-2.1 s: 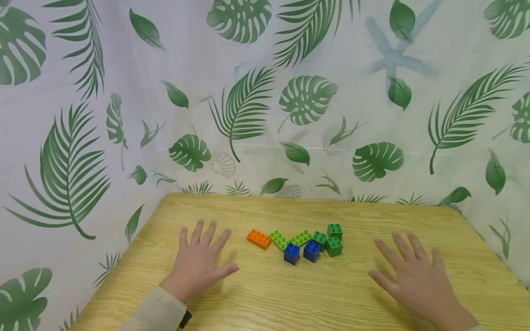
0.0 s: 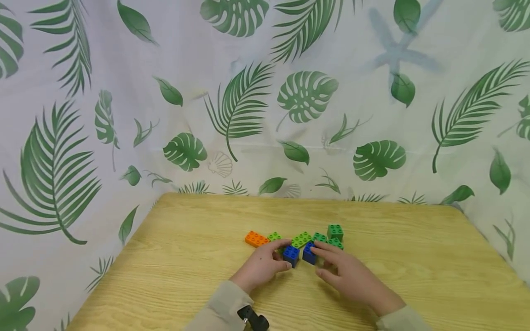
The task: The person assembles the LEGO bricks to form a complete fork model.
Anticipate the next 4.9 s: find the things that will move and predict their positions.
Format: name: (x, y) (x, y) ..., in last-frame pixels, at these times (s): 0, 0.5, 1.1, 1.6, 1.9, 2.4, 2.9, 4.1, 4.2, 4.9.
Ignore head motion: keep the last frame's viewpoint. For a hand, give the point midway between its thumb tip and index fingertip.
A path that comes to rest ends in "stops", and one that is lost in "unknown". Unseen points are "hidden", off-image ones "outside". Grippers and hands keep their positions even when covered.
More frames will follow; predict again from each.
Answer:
blue LEGO brick: (291, 256) (292, 260) (289, 275) (293, 296) (294, 295) (292, 298) (291, 299) (293, 304) stops
blue LEGO brick: (310, 253) (316, 267) (320, 276) (320, 278) (319, 281) (311, 283) (302, 287) (294, 288) stops
left hand: (298, 245) (297, 248) (296, 262) (297, 283) (298, 283) (297, 285) (297, 284) (297, 285) (297, 286) (297, 276)
right hand: (316, 250) (320, 261) (318, 265) (319, 267) (318, 268) (311, 271) (303, 275) (296, 277) stops

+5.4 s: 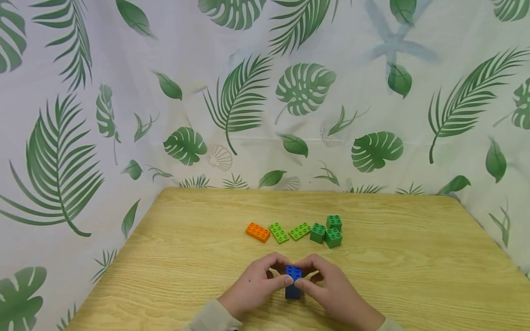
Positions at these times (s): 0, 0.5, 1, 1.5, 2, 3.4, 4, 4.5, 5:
blue LEGO brick: (292, 292) (293, 292) (293, 292) (293, 293) (294, 293) (248, 268) (218, 250) (206, 242) (206, 241)
blue LEGO brick: (293, 277) (293, 277) (294, 277) (293, 277) (294, 277) (247, 255) (216, 238) (204, 230) (203, 230)
left hand: (299, 262) (300, 262) (300, 263) (300, 263) (301, 268) (258, 249) (229, 233) (218, 226) (213, 221)

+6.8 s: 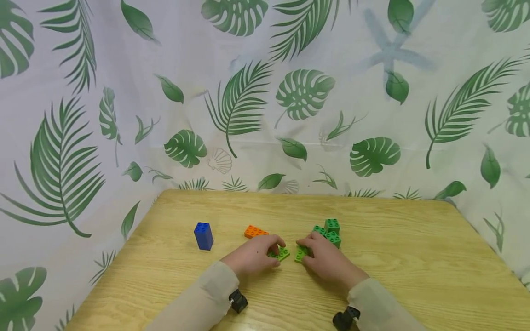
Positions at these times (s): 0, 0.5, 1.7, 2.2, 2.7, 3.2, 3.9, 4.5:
lime green flat LEGO plate: (280, 253) (279, 259) (276, 273) (279, 282) (283, 288) stops
lime green flat LEGO plate: (302, 253) (307, 260) (314, 275) (315, 286) (313, 291) stops
left hand: (290, 247) (287, 251) (283, 265) (285, 271) (288, 277) stops
right hand: (305, 242) (311, 246) (318, 266) (317, 275) (315, 281) stops

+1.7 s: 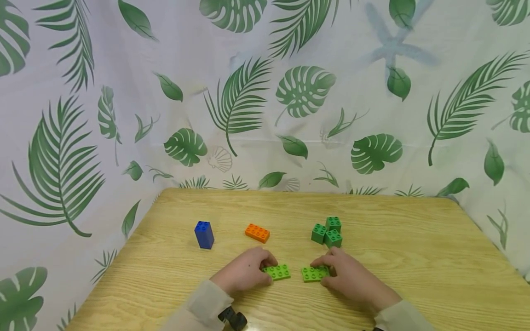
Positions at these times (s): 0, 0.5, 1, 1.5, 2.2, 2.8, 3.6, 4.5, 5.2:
lime green flat LEGO plate: (277, 272) (280, 281) (284, 287) stops
lime green flat LEGO plate: (315, 274) (316, 284) (314, 290) stops
left hand: (283, 264) (286, 270) (289, 275) (291, 276) (291, 276) (290, 274) stops
right hand: (319, 264) (318, 274) (316, 279) (317, 279) (316, 278) (315, 277) (317, 277) (319, 263) (335, 232)

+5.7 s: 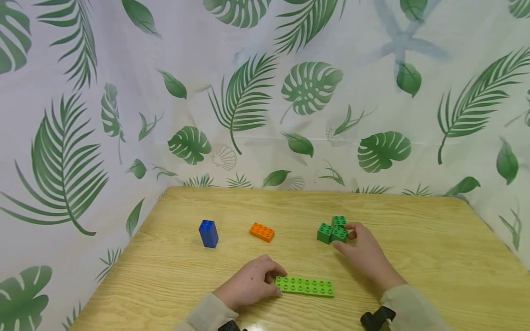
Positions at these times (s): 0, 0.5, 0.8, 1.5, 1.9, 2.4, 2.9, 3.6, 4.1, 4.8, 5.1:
dark green square LEGO brick: (339, 236) (339, 236) (341, 237) (341, 249) (333, 265) (329, 277) (328, 281) stops
right hand: (340, 227) (341, 229) (343, 229) (342, 239) (334, 253) (330, 264) (329, 268) (327, 270) (327, 270) (325, 269) (327, 265)

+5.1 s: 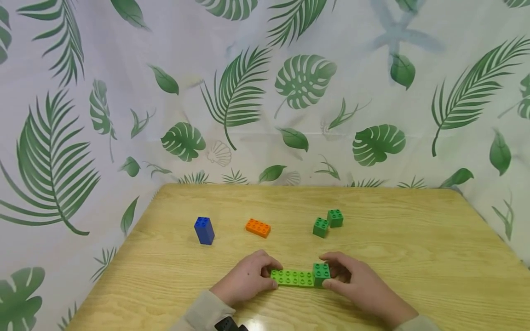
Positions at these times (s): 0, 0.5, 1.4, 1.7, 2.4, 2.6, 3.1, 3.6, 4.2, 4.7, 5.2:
dark green square LEGO brick: (335, 218) (335, 218) (335, 218) (335, 218) (337, 228) (338, 232) (331, 238) (316, 249) (304, 268) (302, 274) (300, 274)
right hand: (323, 259) (339, 235) (337, 210) (336, 210) (338, 220) (338, 221) (332, 227) (319, 237) (307, 254) (305, 260) (304, 262)

